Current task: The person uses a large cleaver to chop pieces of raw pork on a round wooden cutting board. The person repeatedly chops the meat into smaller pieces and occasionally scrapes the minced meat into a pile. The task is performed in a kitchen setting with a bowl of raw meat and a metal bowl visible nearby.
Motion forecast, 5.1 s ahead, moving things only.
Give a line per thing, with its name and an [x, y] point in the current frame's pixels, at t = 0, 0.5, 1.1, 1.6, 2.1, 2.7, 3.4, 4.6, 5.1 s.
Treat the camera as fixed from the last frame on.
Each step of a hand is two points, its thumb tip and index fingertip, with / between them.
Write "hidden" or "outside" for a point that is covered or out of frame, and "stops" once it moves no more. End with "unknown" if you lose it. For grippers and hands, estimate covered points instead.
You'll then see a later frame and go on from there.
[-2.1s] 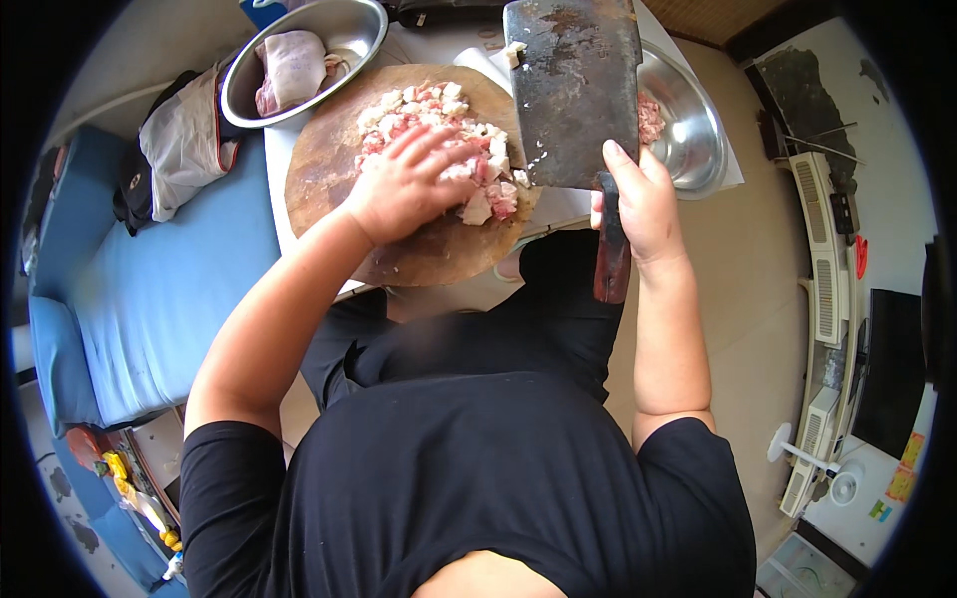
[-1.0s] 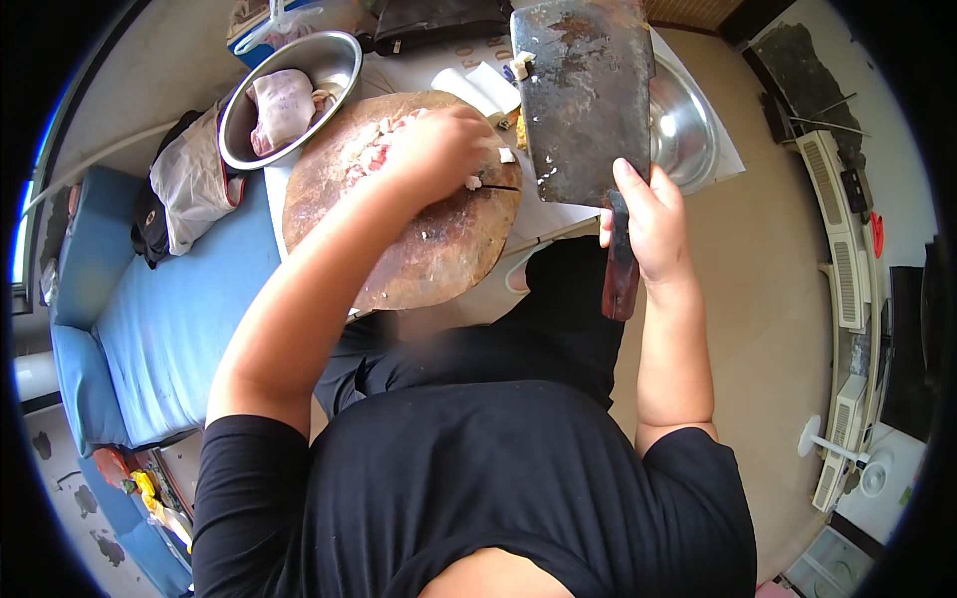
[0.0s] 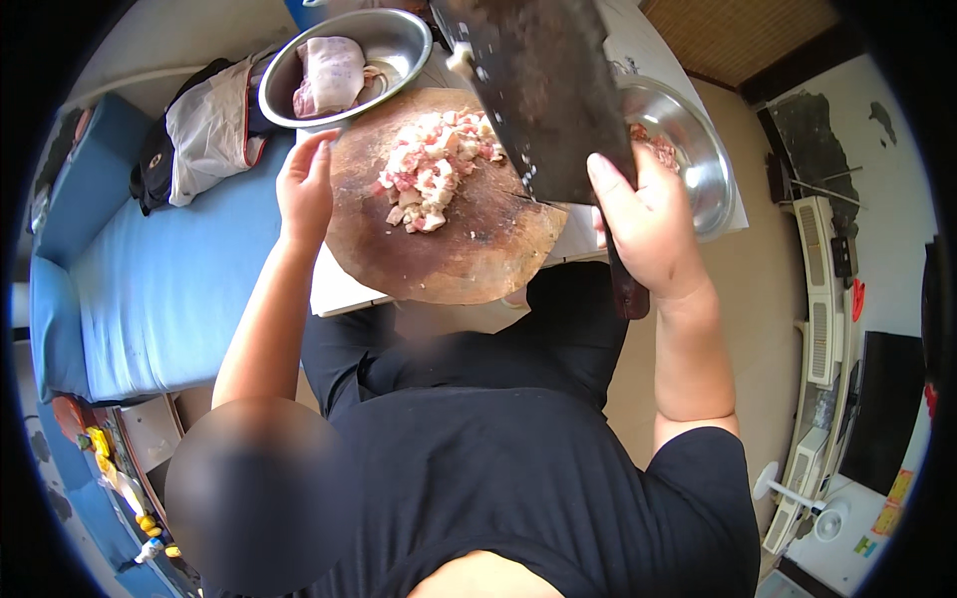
large steel cleaver with dark wooden handle: [550, 108] [450, 91] [480, 123] [484, 83] [452, 123] [443, 124] [430, 135] [434, 97] [420, 169]
left hand: [325, 143]/[335, 131] [334, 178]/[330, 171] [334, 174]/[335, 170] [331, 176]/[337, 176] [333, 174]/[339, 174] [324, 176]/[325, 175] stops
right hand: [592, 167]/[587, 167] [498, 122]/[515, 104] [525, 142]/[553, 139] [538, 108]/[557, 121] [496, 159]/[523, 155] [488, 141]/[513, 134] [493, 155]/[518, 152] [476, 141]/[505, 138] [475, 187]/[504, 181]

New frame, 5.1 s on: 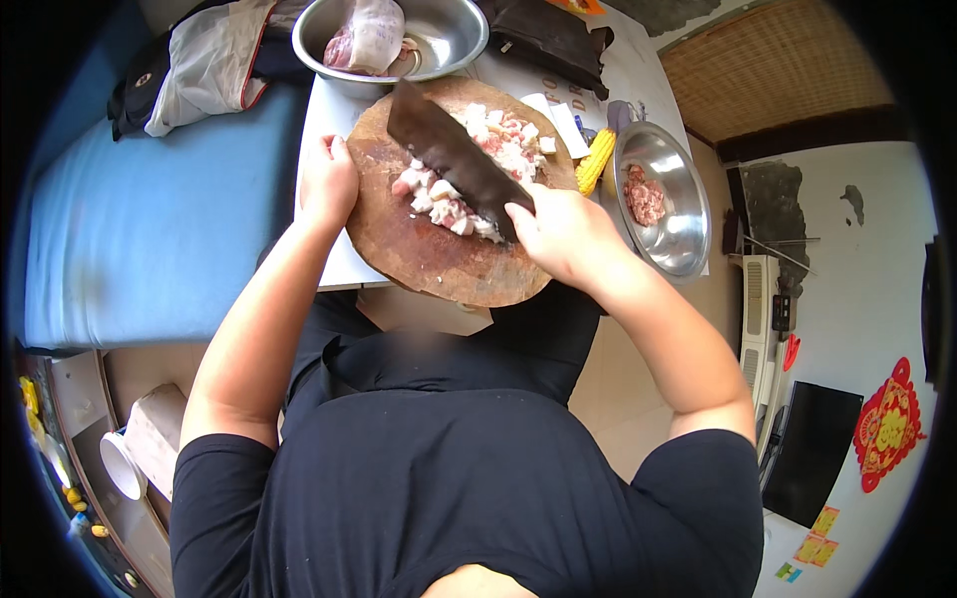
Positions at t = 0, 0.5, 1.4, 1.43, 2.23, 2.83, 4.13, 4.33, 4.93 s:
large steel cleaver with dark wooden handle: [464, 161] [471, 162] [544, 108] [542, 108] [492, 138] [506, 123] [536, 168] [603, 189] [613, 124]
left hand: [336, 138]/[332, 138] [324, 142]/[319, 139] [322, 145]/[316, 141] [326, 143]/[320, 140] [329, 142]/[328, 139] [325, 144]/[321, 139] [377, 122]/[378, 99] [406, 118]/[408, 106] [382, 128]/[387, 119]
right hand: [521, 195]/[539, 195] [526, 193]/[542, 188] [560, 158]/[566, 158] [551, 170]/[559, 167] [542, 188]/[560, 182] [566, 163]/[578, 163] [570, 222]/[567, 231] [612, 236]/[601, 238] [629, 197]/[617, 198]

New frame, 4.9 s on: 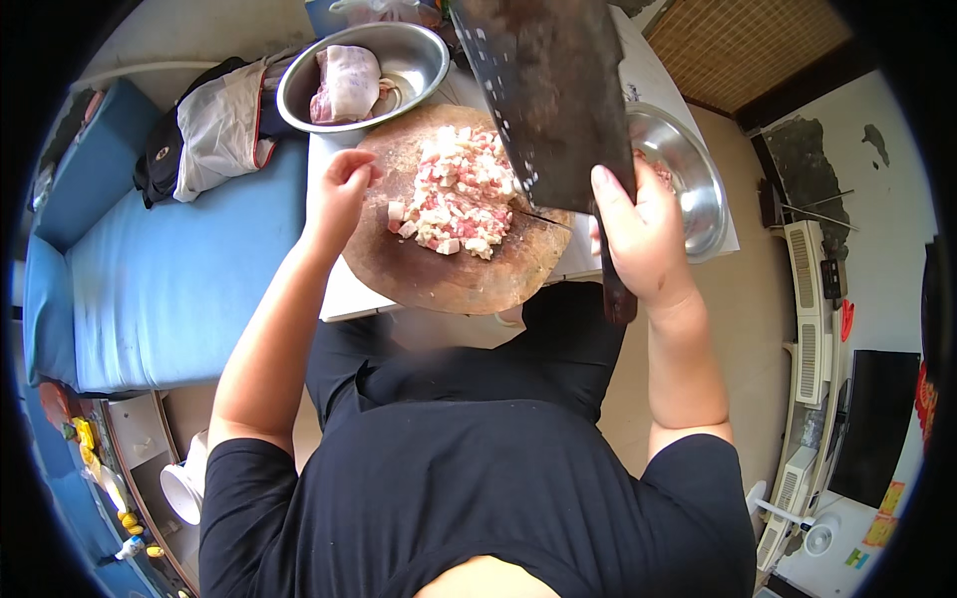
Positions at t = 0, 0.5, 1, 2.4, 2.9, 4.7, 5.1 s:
large steel cleaver with dark wooden handle: [556, 112] [481, 101] [464, 173] [461, 161] [446, 189] [446, 165] [457, 142]
left hand: [370, 166]/[374, 157] [352, 192]/[338, 181] [345, 192]/[342, 186] [330, 199]/[326, 190] [333, 199]/[327, 189] [346, 195]/[354, 193] [341, 197]/[342, 197]
right hand: [588, 180]/[584, 185] [524, 157]/[545, 150] [515, 190]/[541, 188] [515, 209]/[539, 207] [495, 215]/[521, 213] [498, 200]/[518, 195] [507, 188]/[525, 182]

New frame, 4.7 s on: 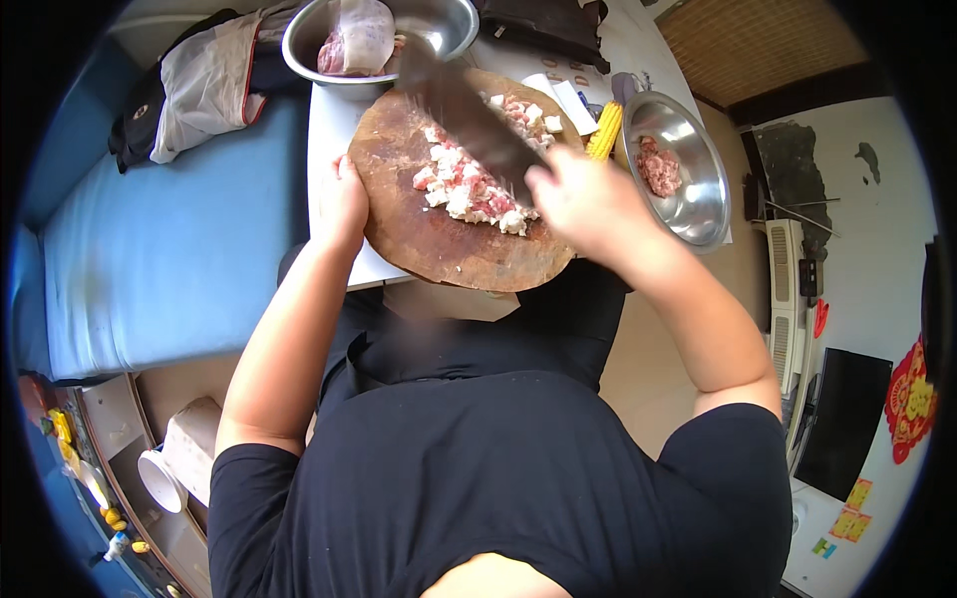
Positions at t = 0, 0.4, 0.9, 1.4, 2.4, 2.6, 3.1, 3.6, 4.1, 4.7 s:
large steel cleaver with dark wooden handle: [478, 132] [497, 109] [483, 154] [513, 121] [497, 146] [520, 110] [493, 128] [482, 157] [476, 127] [494, 141]
right hand: [535, 175]/[550, 170] [553, 163]/[564, 159] [536, 181]/[560, 178] [562, 142]/[578, 140] [550, 178]/[572, 178] [573, 158]/[585, 158] [543, 171]/[564, 167] [540, 195]/[561, 192] [542, 176]/[555, 166] [556, 167]/[575, 167]

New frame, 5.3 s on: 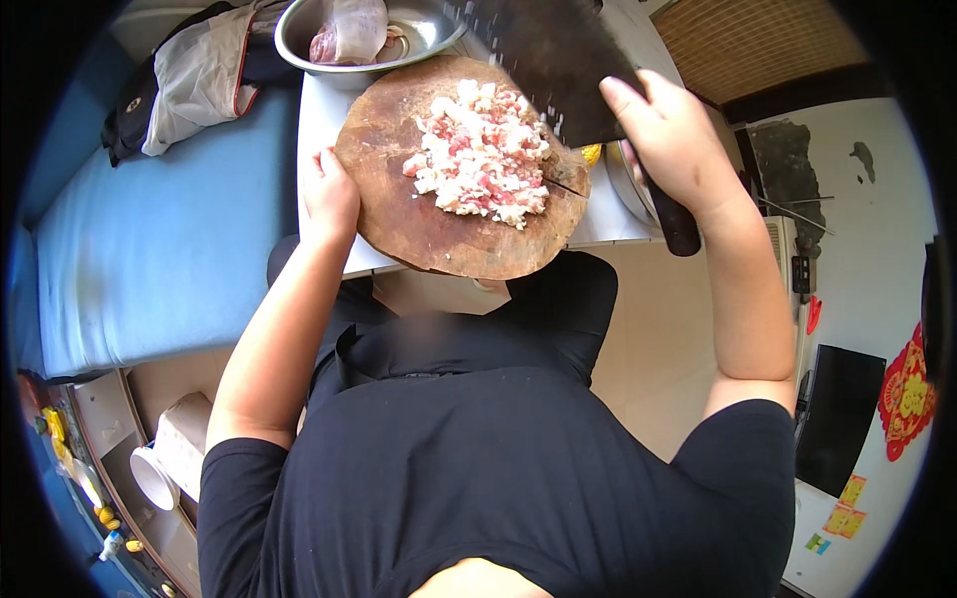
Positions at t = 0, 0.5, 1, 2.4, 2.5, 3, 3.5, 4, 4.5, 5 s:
large steel cleaver with dark wooden handle: [559, 72] [591, 93] [595, 130] [519, 73] [502, 85] [517, 107] [515, 86] [541, 65] [519, 104] [519, 102]
right hand: [602, 94]/[612, 112] [636, 123]/[632, 137] [627, 147]/[623, 159] [576, 122]/[586, 110] [553, 144]/[569, 140] [566, 141]/[587, 139] [577, 116]/[588, 119] [568, 113]/[578, 117] [565, 130]/[577, 126] [572, 126]/[578, 129]

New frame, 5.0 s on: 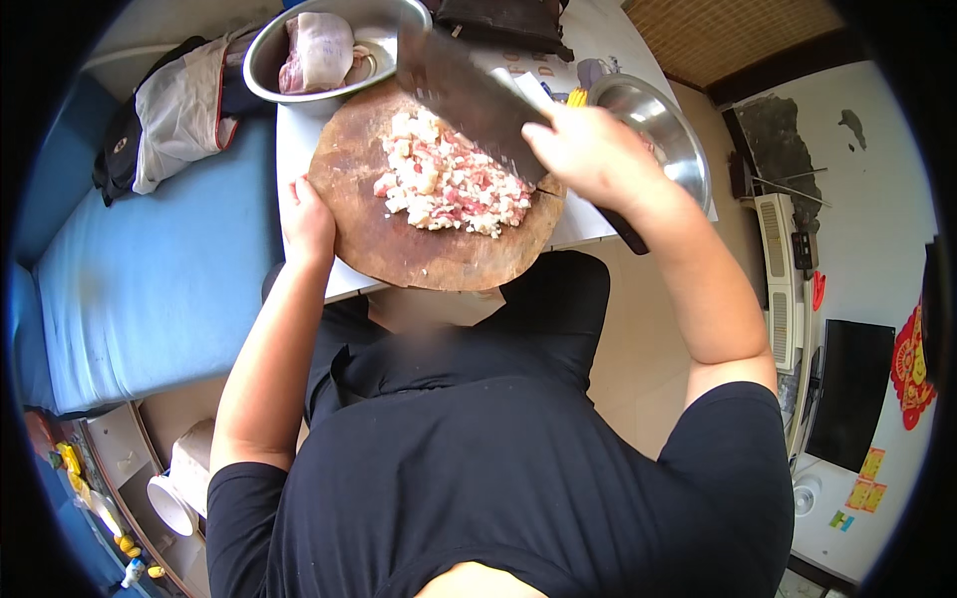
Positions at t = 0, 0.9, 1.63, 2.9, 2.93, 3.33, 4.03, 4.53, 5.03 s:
large steel cleaver with dark wooden handle: [478, 111] [480, 114] [398, 39] [431, 82] [436, 103] [403, 108] [446, 64] [444, 112] [435, 125]
left hand: [306, 174]/[314, 172] [458, 218]/[470, 207] [343, 166]/[338, 163] [379, 228]/[364, 227] [377, 235]/[363, 237] [352, 236]/[342, 228] [385, 203]/[372, 191] [390, 225]/[379, 218] [393, 224]/[383, 214]
right hand: [533, 128]/[544, 130] [525, 245]/[531, 217] [541, 242]/[546, 221] [561, 244]/[553, 234] [558, 244]/[550, 235] [554, 250]/[545, 242] [563, 244]/[553, 238] [557, 254]/[546, 248] [555, 256]/[544, 250]

